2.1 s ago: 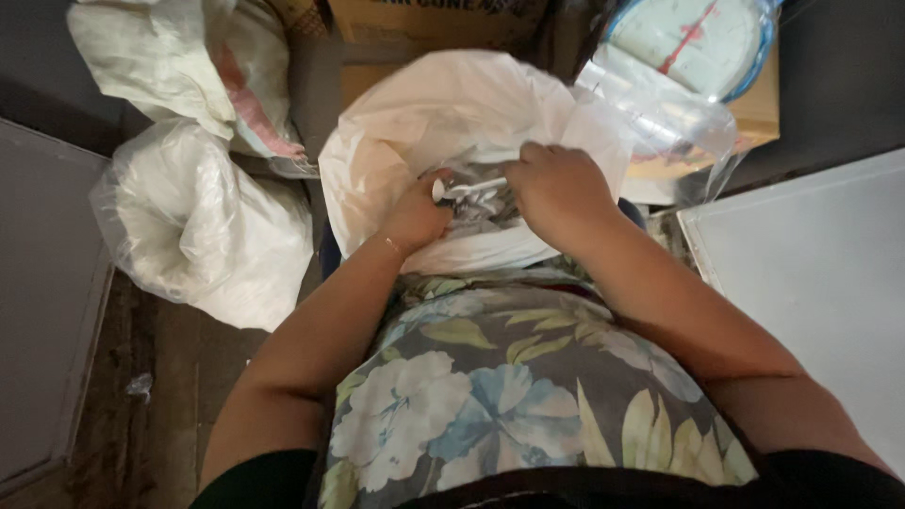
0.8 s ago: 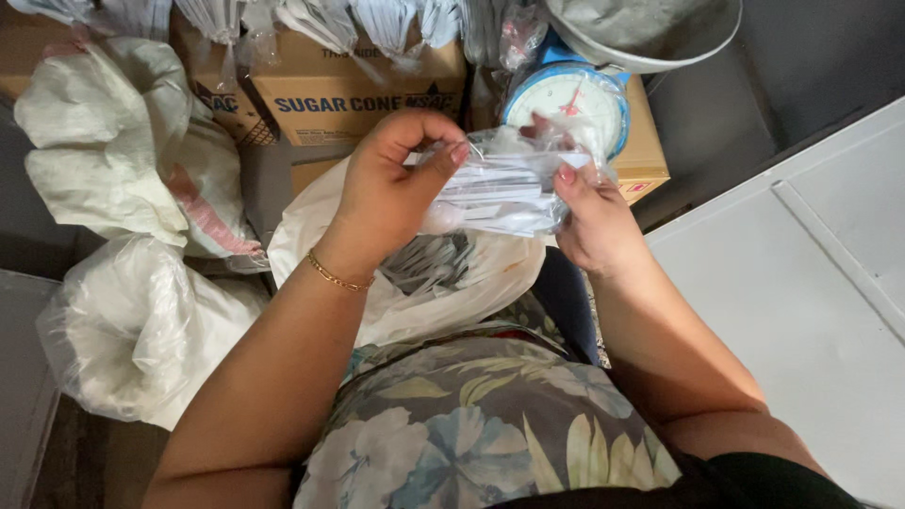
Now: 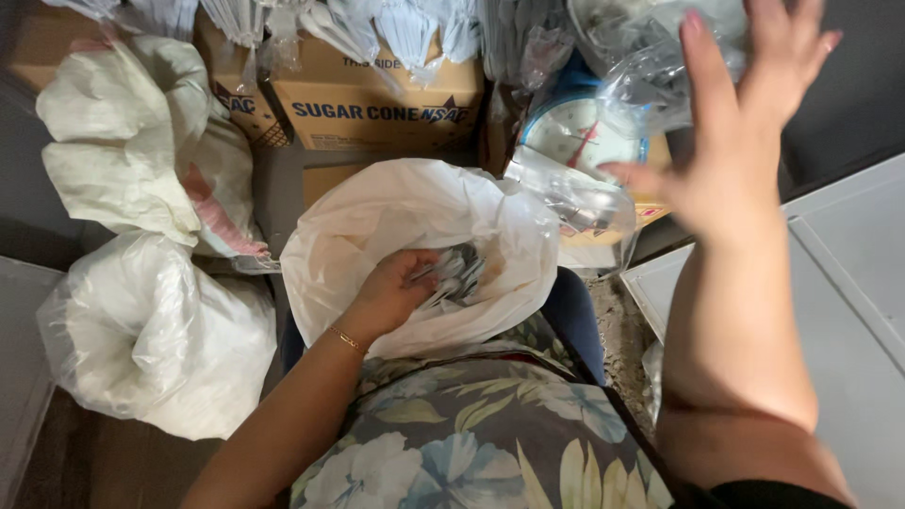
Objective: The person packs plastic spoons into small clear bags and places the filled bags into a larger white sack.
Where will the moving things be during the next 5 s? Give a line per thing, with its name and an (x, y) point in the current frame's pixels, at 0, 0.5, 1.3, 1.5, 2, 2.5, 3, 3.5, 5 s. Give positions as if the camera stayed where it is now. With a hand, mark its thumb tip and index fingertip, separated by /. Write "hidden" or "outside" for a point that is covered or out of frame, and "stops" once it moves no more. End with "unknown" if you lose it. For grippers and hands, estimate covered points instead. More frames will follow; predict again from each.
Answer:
bunch of white plastic spoons: hidden hidden (422, 266) (453, 258) (444, 312) (418, 297) (419, 333) (470, 335) (440, 340)
left hand: (432, 281)/(434, 262) (434, 322)/(439, 316) (424, 282)/(386, 242) (449, 274)/(381, 225) (466, 318)/(465, 291) (406, 263)/(406, 232) (429, 310)/(445, 295) (485, 371)/(502, 345) (459, 350)/(470, 329)
right hand: (619, 151)/(661, 82) (442, 286)/(427, 272) (451, 280)/(454, 245) (452, 274)/(452, 250) (439, 371)/(430, 315) (442, 351)/(439, 287) (505, 294)/(497, 293) (486, 276)/(473, 266) (523, 214)/(519, 205)

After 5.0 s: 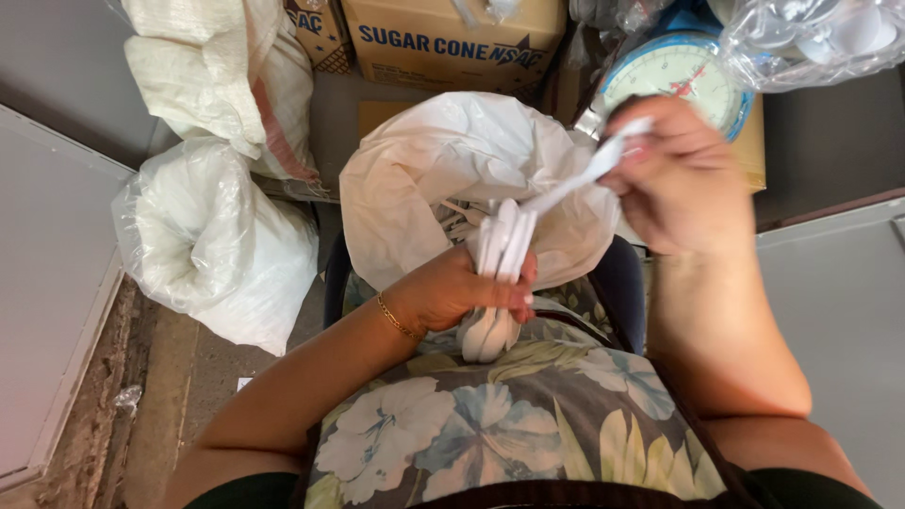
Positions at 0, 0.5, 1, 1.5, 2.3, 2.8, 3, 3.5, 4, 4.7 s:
clear bag of plastic spoons: (814, 40) (814, 40) (814, 40) (814, 40) (814, 40) (814, 40) (814, 40) (814, 40) outside (786, 20)
bunch of white plastic spoons: (498, 280) (473, 230) (524, 251) (485, 255) (493, 217) (481, 220) (485, 220) (530, 217) outside (804, 33)
left hand: (516, 293)/(528, 275) (483, 216)/(478, 183) (531, 277)/(528, 234) (487, 209)/(502, 212) (467, 175)/(477, 173) (472, 177)/(497, 183) (467, 171)/(497, 184) (475, 147)/(471, 130) (770, 17)/outside (764, 0)/outside
right hand: (621, 154)/(619, 144) (544, 232)/(547, 236) (554, 227)/(549, 203) (543, 293)/(534, 261) (503, 255)/(518, 247) (481, 281)/(479, 245) (495, 269)/(487, 249) (544, 249)/(562, 217) outside (782, 55)/outside

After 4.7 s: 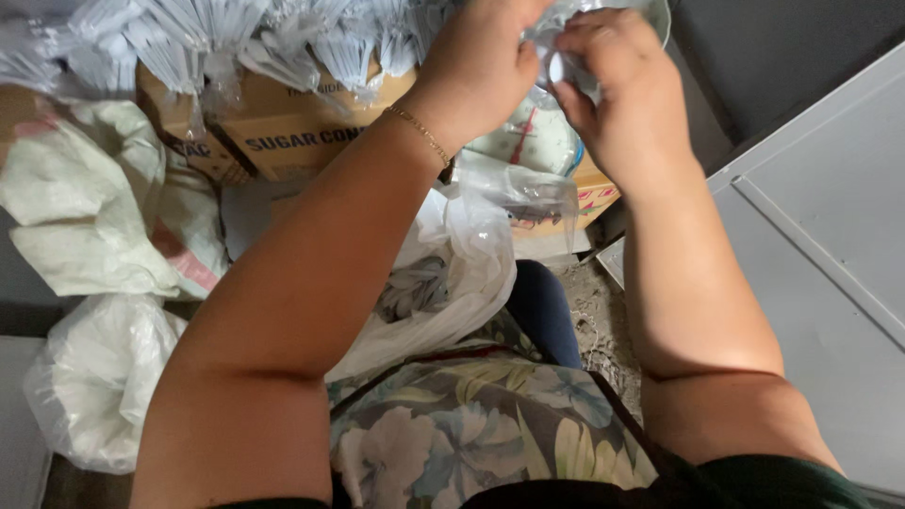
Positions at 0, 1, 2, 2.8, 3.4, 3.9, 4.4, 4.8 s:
clear bag of plastic spoons: (560, 49) (587, 63) stops
bunch of white plastic spoons: hidden hidden (388, 282) (390, 304) (367, 315) (385, 328) (335, 294) (278, 277)
left hand: (530, 44)/outside (397, 336)/(401, 322) (409, 300)/(407, 268) (410, 295)/(413, 282) (375, 306)/(392, 296) (400, 313)/(414, 319) (347, 268)/(363, 280) (296, 252)/(307, 265)
right hand: (557, 84)/(568, 37) (425, 296)/(425, 286) (409, 291)/(393, 271) (431, 317)/(418, 310) (478, 291)/(461, 291) (418, 349)/(405, 273) (406, 301)/(385, 236) (447, 303)/(441, 299)

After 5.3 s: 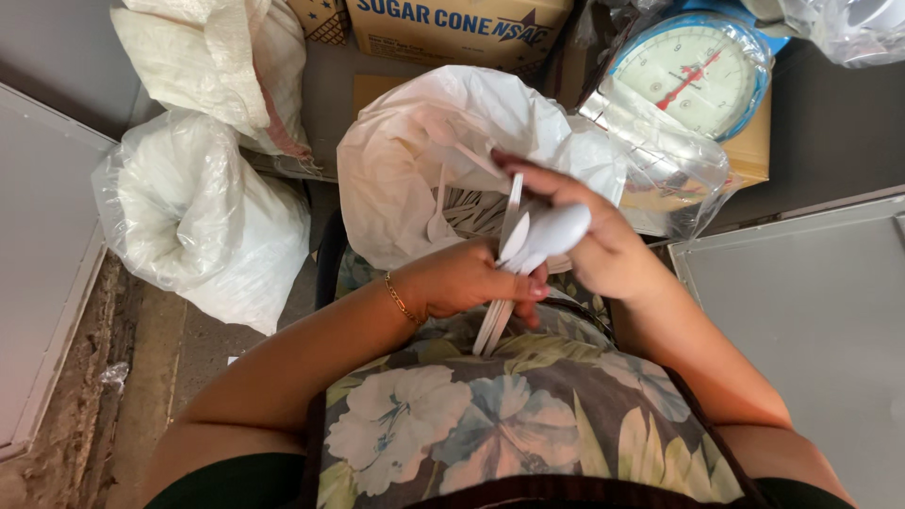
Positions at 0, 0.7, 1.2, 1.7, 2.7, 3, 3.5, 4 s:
clear bag of plastic spoons: (846, 28) (846, 28) (846, 28) (846, 28) (846, 28) (846, 28) (846, 28) outside
bunch of white plastic spoons: (515, 269) (472, 208) (456, 184) (481, 225) (519, 256) (548, 230) outside outside
left hand: (542, 297)/(540, 298) (507, 225)/(504, 223) (480, 174)/(487, 165) (516, 246)/(511, 245) (538, 287)/(526, 271) (551, 265)/(531, 177) (869, 53)/outside outside
right hand: (548, 225)/(514, 176) (746, 91)/(734, 92) (550, 207)/(561, 216) (516, 226)/(501, 191) (515, 233)/(512, 218) (540, 280)/(539, 212) outside (896, 64)/outside

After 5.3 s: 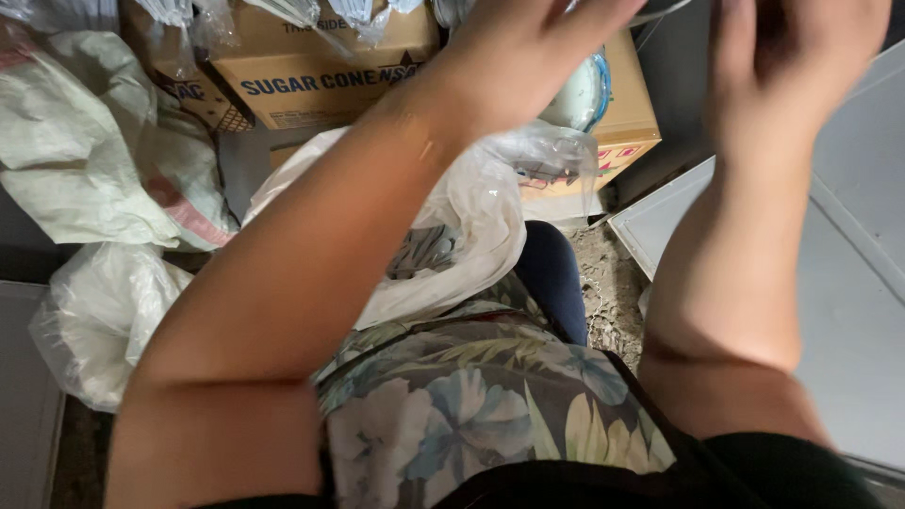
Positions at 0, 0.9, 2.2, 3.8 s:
bunch of white plastic spoons: hidden hidden (421, 279) (736, 30)
left hand: (603, 27)/(612, 13) (409, 295)/(413, 285) (420, 231)/(445, 230) (613, 73)/outside
right hand: (741, 27)/(741, 21) (432, 259)/(432, 252) (431, 283)/(419, 283) (778, 99)/(797, 71)

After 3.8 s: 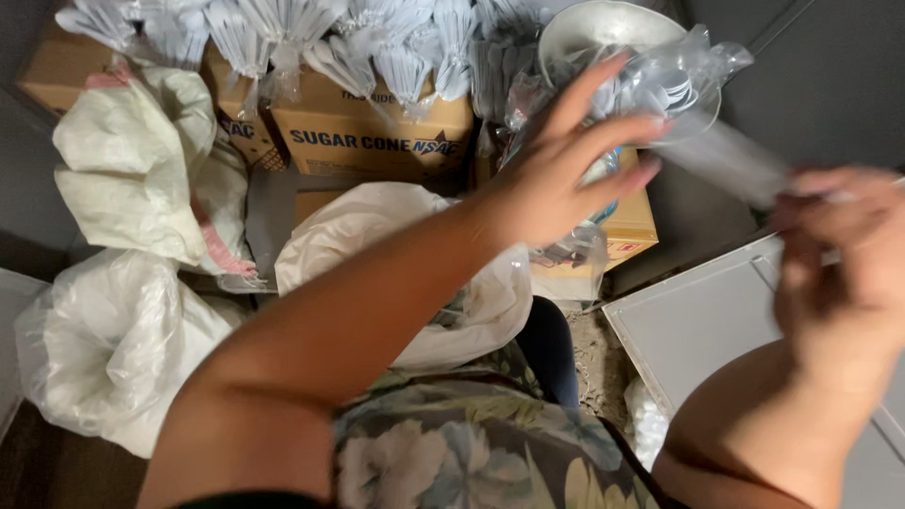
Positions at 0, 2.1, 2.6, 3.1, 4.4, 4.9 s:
clear bag of plastic spoons: (667, 79) (676, 40) (501, 290) (462, 250) (439, 322) (440, 333)
left hand: (634, 182)/(649, 125) (647, 36)/(656, 10) (492, 201)/(494, 171) (371, 249)/(401, 212) (427, 305)/(401, 286) (421, 302)/(414, 286)
right hand: (768, 224)/(784, 206) outside (649, 150)/(668, 75) (512, 215)/(529, 167) (455, 285)/(456, 257) (487, 308)/(492, 255)

